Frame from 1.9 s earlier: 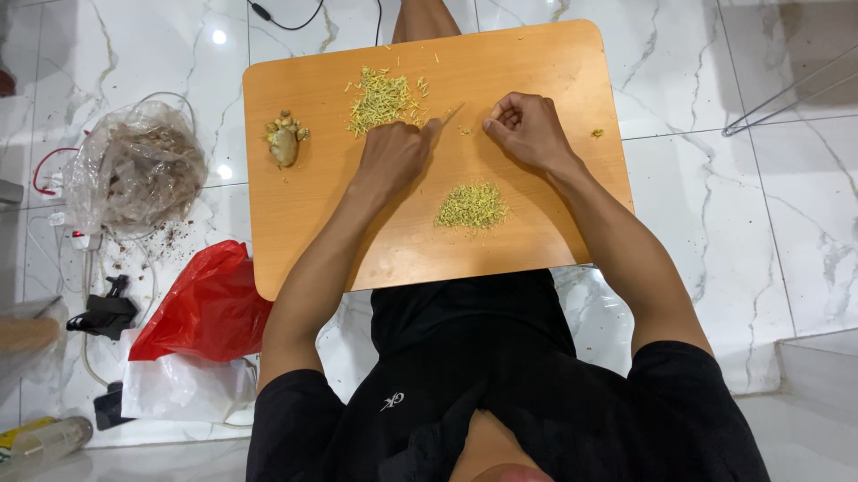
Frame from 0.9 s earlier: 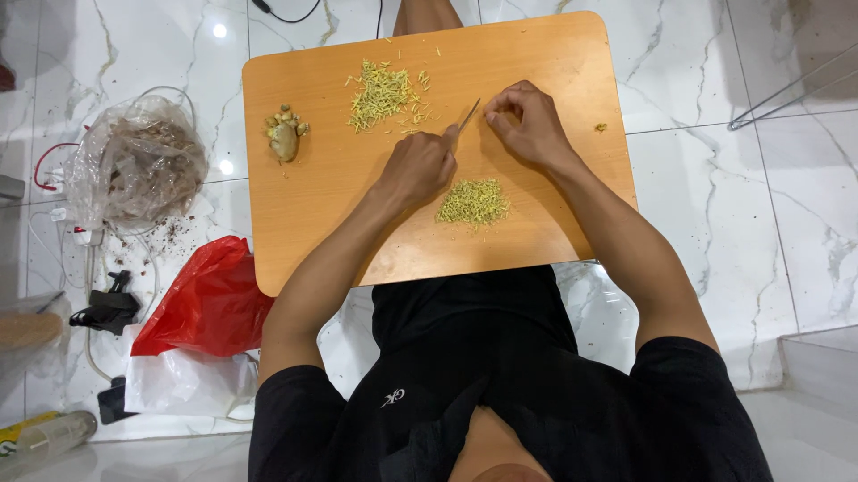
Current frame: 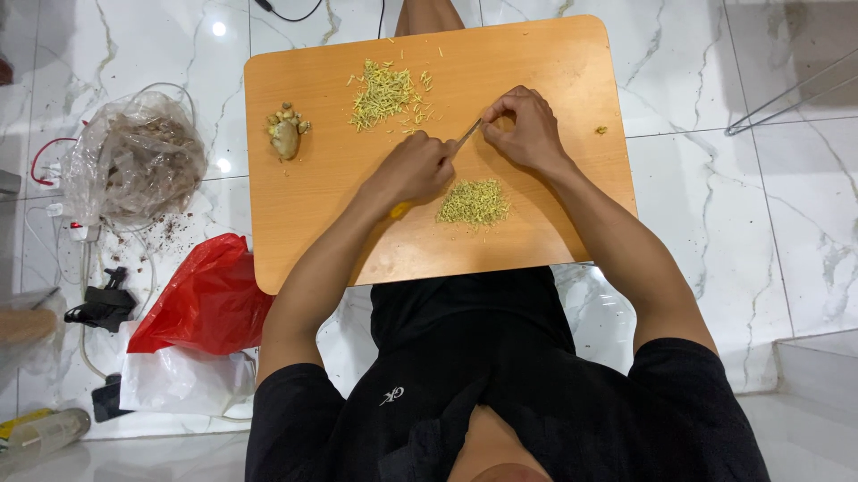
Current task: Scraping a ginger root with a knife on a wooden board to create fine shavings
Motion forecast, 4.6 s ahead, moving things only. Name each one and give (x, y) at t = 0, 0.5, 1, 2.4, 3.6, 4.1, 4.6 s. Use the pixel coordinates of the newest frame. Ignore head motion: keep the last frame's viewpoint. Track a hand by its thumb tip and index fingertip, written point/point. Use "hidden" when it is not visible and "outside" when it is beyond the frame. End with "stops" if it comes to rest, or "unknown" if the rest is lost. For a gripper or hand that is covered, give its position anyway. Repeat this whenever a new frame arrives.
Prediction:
small knife with yellow handle: (444, 159) (431, 159) (410, 91) (382, 99) (438, 140) (451, 157) (444, 150)
left hand: (449, 161)/(445, 175) (436, 167)/(453, 172) (409, 94)/(420, 77) (379, 101)/(394, 77) (442, 126)/(457, 125) (465, 142)/(477, 143) (460, 143)/(469, 140)
right hand: (486, 129)/(492, 129) (484, 116)/(481, 115) (478, 118)/(471, 124) (467, 139)/(468, 140) (470, 140)/(468, 134) (467, 141)/(465, 141) (473, 149)/(465, 141)

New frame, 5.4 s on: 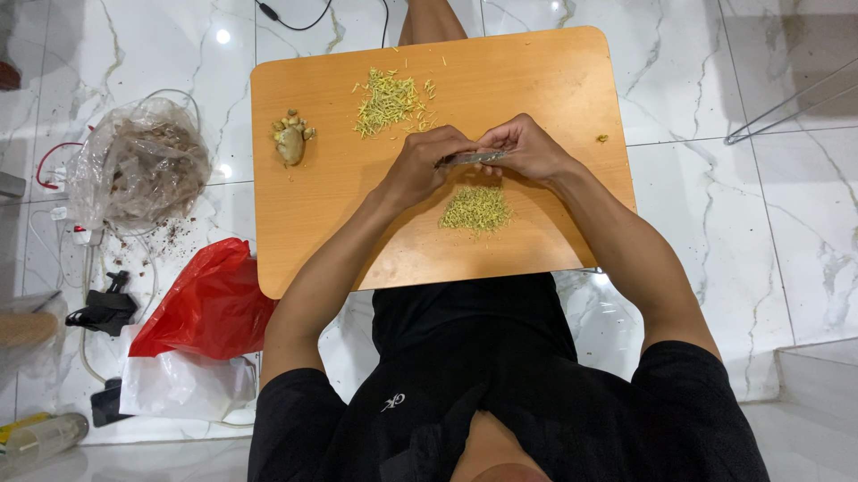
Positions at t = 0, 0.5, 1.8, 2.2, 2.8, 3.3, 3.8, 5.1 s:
small knife with yellow handle: (450, 159) (434, 141) (446, 162) (443, 162) (444, 163) (445, 159) (445, 158) (443, 177)
left hand: (469, 158)/(478, 149) (455, 123)/(458, 125) (463, 137)/(469, 133) (463, 142)/(465, 137) (457, 141)/(465, 140) (462, 142)/(467, 139) (459, 146)/(466, 141) (447, 180)/(453, 145)
right hand: (477, 158)/(475, 155) (480, 136)/(475, 123) (478, 146)/(467, 125) (478, 144)/(470, 136) (472, 144)/(468, 141) (473, 139)/(470, 139) (473, 149)/(472, 149) (477, 152)/(475, 145)

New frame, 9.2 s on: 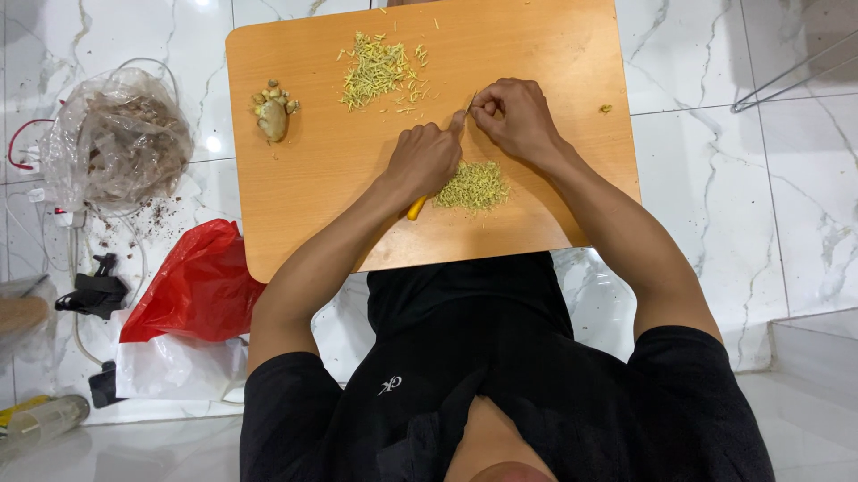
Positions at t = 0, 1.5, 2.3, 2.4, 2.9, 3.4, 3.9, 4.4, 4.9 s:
small knife with yellow handle: (444, 153) (416, 125) (374, 58) (372, 73) (372, 71) (372, 68) (369, 64) (368, 65) (382, 70)
left hand: (452, 144)/(456, 113) (434, 121)/(439, 103) (378, 57)/(378, 43) (374, 73)/(371, 47) (378, 69)/(375, 59) (372, 62)/(376, 56) (361, 69)/(371, 43) (360, 72)/(376, 43) (387, 49)/(378, 51)
right hand: (478, 115)/(476, 114) (497, 102)/(490, 109) (476, 138)/(480, 139) (475, 146)/(480, 143) (471, 143)/(469, 141) (469, 138)/(488, 155) (470, 158)/(466, 155) (476, 161)/(484, 169) (472, 146)/(464, 141)

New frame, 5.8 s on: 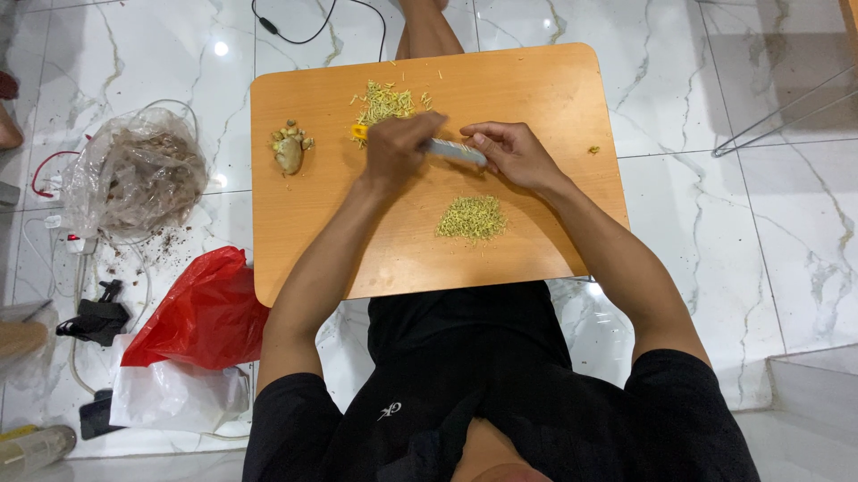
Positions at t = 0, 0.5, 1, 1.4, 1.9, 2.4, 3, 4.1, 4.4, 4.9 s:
small knife with yellow handle: (422, 143) (443, 169) (435, 162) (427, 147) (431, 134) (443, 155) (448, 181) (445, 191) stops
left hand: (431, 130)/(441, 127) (456, 147)/(467, 146) (432, 166)/(456, 140) (433, 155)/(439, 129) (436, 151)/(432, 138) (449, 163)/(456, 133) (447, 185)/(453, 152) (453, 189)/(454, 158) (451, 194)/(448, 168) (454, 190)/(454, 166)
right hand: (481, 138)/(466, 135) (473, 144)/(467, 145) (472, 168)/(468, 156) (467, 158)/(464, 152) (466, 161)/(464, 160) (468, 160)/(471, 158) stops

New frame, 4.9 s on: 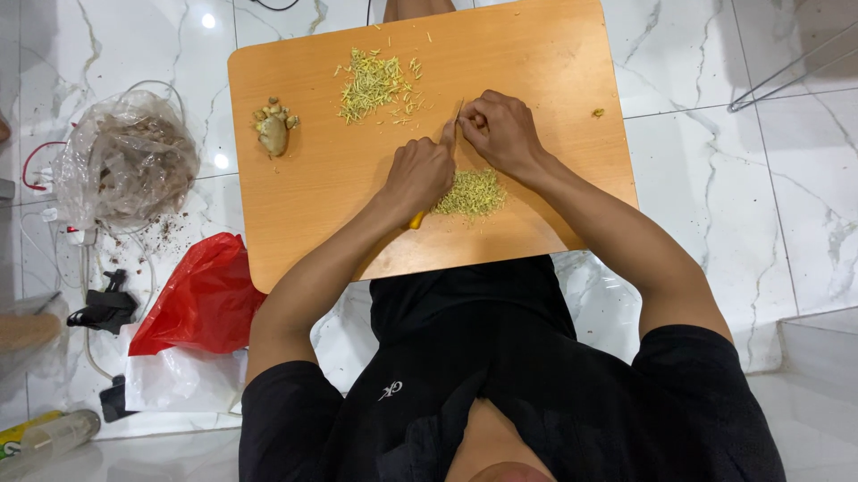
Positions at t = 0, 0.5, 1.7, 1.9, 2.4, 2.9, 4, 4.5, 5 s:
small knife with yellow handle: (441, 161) (442, 159) (441, 160) (441, 160) (439, 159) (441, 160) (442, 155) (442, 155) (425, 129)
left hand: (446, 161)/(446, 133) (448, 161)/(448, 123) (444, 160)/(449, 125) (439, 163)/(447, 121) (444, 158)/(447, 123) (449, 161)/(450, 126) (448, 161)/(456, 126) (448, 159)/(458, 125) (442, 127)/(446, 107)
right hand: (465, 123)/(467, 125) (466, 124)/(467, 123) (467, 125)/(471, 128) (469, 124)/(472, 132) (465, 135)/(468, 127) (470, 125)/(470, 123) (475, 128)/(476, 127) (476, 127)/(476, 127) (489, 113)/(486, 112)

